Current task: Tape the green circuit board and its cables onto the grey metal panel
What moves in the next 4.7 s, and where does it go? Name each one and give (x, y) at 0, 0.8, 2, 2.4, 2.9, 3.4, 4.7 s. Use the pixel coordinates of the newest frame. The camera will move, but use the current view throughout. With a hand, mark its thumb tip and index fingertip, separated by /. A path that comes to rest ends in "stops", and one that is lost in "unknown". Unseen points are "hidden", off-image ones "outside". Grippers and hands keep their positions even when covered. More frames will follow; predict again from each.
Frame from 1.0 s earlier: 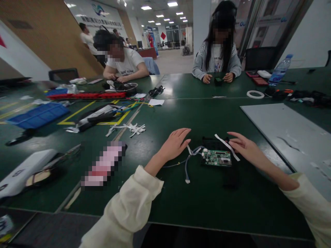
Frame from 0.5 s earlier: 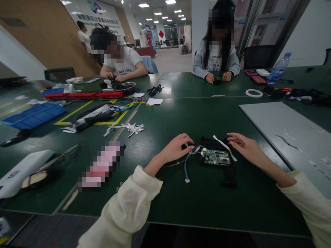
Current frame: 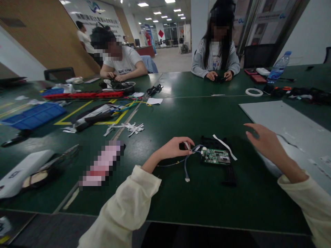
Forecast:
right hand: (248, 133)/(245, 125) (285, 136)/(287, 134) unknown

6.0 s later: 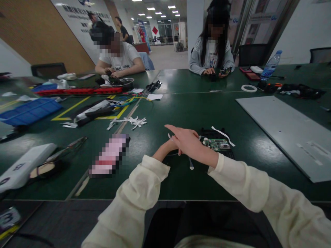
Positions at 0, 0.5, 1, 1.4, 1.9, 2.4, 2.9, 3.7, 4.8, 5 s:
green circuit board on black bracket with cables: (216, 144) (216, 144) (216, 144) (216, 144) (216, 144) (216, 144) (216, 144) (218, 140) (217, 123) (217, 122)
grey metal panel: (289, 132) (289, 132) (289, 132) (289, 132) (289, 132) (287, 126) (286, 126) (269, 127) (258, 133) (251, 133)
long wavy white tape strip: (224, 135) (224, 135) (224, 135) (224, 135) (224, 135) (224, 135) (224, 135) (224, 132) (223, 114) (222, 112)
long straight white tape strip: hidden (178, 143) (189, 145) (201, 146) (194, 143) (193, 143) (193, 144) (193, 144) (189, 134) (188, 133)
left hand: (191, 144)/(195, 138) (195, 143)/(199, 139) (209, 151)/(209, 122) (215, 152)/(215, 125) (209, 152)/(212, 125) (209, 151)/(212, 125) (209, 152)/(212, 125) (210, 151)/(212, 124) (207, 139)/(205, 111) (207, 138)/(204, 110)
right hand: (181, 126)/(170, 133) (191, 143)/(178, 130) (251, 117)/(253, 113) (248, 117)/(250, 113) (247, 118)/(248, 112) (247, 115)/(245, 112) (244, 116)/(242, 112) (232, 124)/(227, 116) (227, 131)/(225, 122) (222, 137)/(218, 127)

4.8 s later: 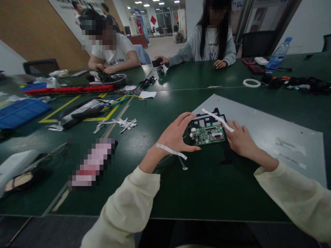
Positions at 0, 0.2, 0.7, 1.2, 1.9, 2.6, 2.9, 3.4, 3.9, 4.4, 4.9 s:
green circuit board on black bracket with cables: (209, 134) (208, 133) (212, 133) (213, 141) (213, 146) (208, 145) (208, 145) (208, 145) (207, 144) (209, 140) (208, 139)
grey metal panel: (260, 139) (251, 141) (228, 152) (227, 152) (227, 152) (226, 152) (222, 152) stops
long wavy white tape strip: (219, 119) (218, 118) (224, 117) (222, 130) (221, 135) (216, 135) (216, 135) (216, 135) (215, 133) (216, 130) (215, 129)
long straight white tape strip: (172, 151) (171, 151) (170, 150) (177, 154) (178, 154) (166, 140) (164, 139) (163, 143) (171, 152) stops
left hand: (199, 149)/(197, 116) (199, 149)/(196, 115) (200, 151)/(197, 116) (204, 156)/(202, 125) (204, 155)/(202, 123) (180, 127)/(179, 121) (176, 128)/(176, 122) (190, 135)/(187, 116) (194, 157)/(200, 127) (196, 152)/(202, 126) (195, 151)/(199, 124)
right hand: (224, 136)/(222, 125) (218, 144)/(214, 132) (201, 178)/(193, 160) (202, 214)/(195, 208) (200, 204)/(194, 200) (198, 197)/(185, 189) (194, 193)/(182, 188) (193, 199)/(187, 195) (192, 197)/(188, 193) stops

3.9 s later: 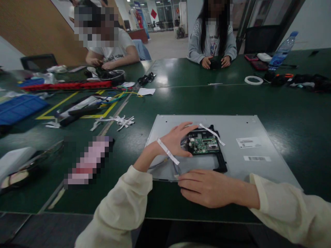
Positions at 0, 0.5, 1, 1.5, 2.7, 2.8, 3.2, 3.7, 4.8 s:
short white tape strip: hidden hidden hidden hidden (176, 131) (174, 129) (181, 137) (180, 139) (184, 142)
long straight white tape strip: (168, 152) (170, 150) (169, 149) (168, 149) (150, 138) (143, 135) (152, 136) (148, 136) (158, 140)
left hand: (192, 157)/(199, 126) (194, 151)/(200, 125) (193, 150)/(198, 123) (193, 149)/(195, 119) (182, 135)/(177, 139) (177, 131)/(172, 136) (182, 138)/(177, 141) (179, 137)/(174, 138) (183, 141)/(177, 141)
right hand: (189, 198)/(185, 194) (189, 197)/(185, 193) (190, 197)/(185, 194) (190, 198)/(185, 194) (190, 176)/(186, 156) (190, 176)/(186, 156) stops

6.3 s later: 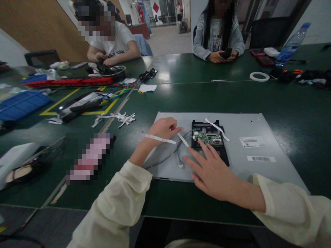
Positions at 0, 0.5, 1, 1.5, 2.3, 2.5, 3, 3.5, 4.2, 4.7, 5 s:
long straight white tape strip: (160, 139) (164, 144) (165, 143) (171, 139) (192, 139) (192, 139) (190, 138) (191, 138) (189, 140) (197, 153) (198, 158)
left hand: (182, 129)/(172, 132) (186, 142)/(180, 139) (188, 142)/(180, 140) (194, 122)/(196, 122) (208, 127)/(212, 122) (210, 127)/(214, 123) (211, 130)/(217, 127) (213, 133)/(218, 128) (211, 128)/(217, 125) (212, 126)/(215, 113) (214, 130)/(215, 117)

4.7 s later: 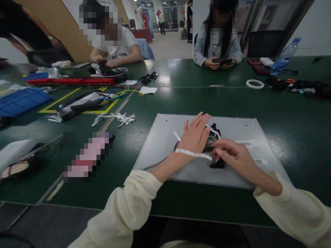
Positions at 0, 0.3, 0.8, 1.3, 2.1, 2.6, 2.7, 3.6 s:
long straight white tape strip: (194, 154) (195, 158) (220, 147) (219, 155) (225, 156) (221, 156) (221, 156) (214, 158)
left hand: (209, 128)/(212, 117) (211, 132)/(211, 120) (207, 132)/(210, 125) (213, 141)/(213, 141) (216, 162)/(224, 159) (213, 162)/(227, 155) (208, 162)/(223, 155) (165, 172)/(169, 155)
right hand: (217, 152)/(213, 147) (210, 162)/(207, 157) (227, 143)/(225, 142) (226, 147)/(223, 143) (228, 150)/(225, 140) (232, 149)/(227, 137) (232, 150)/(226, 137) (239, 186)/(242, 165)

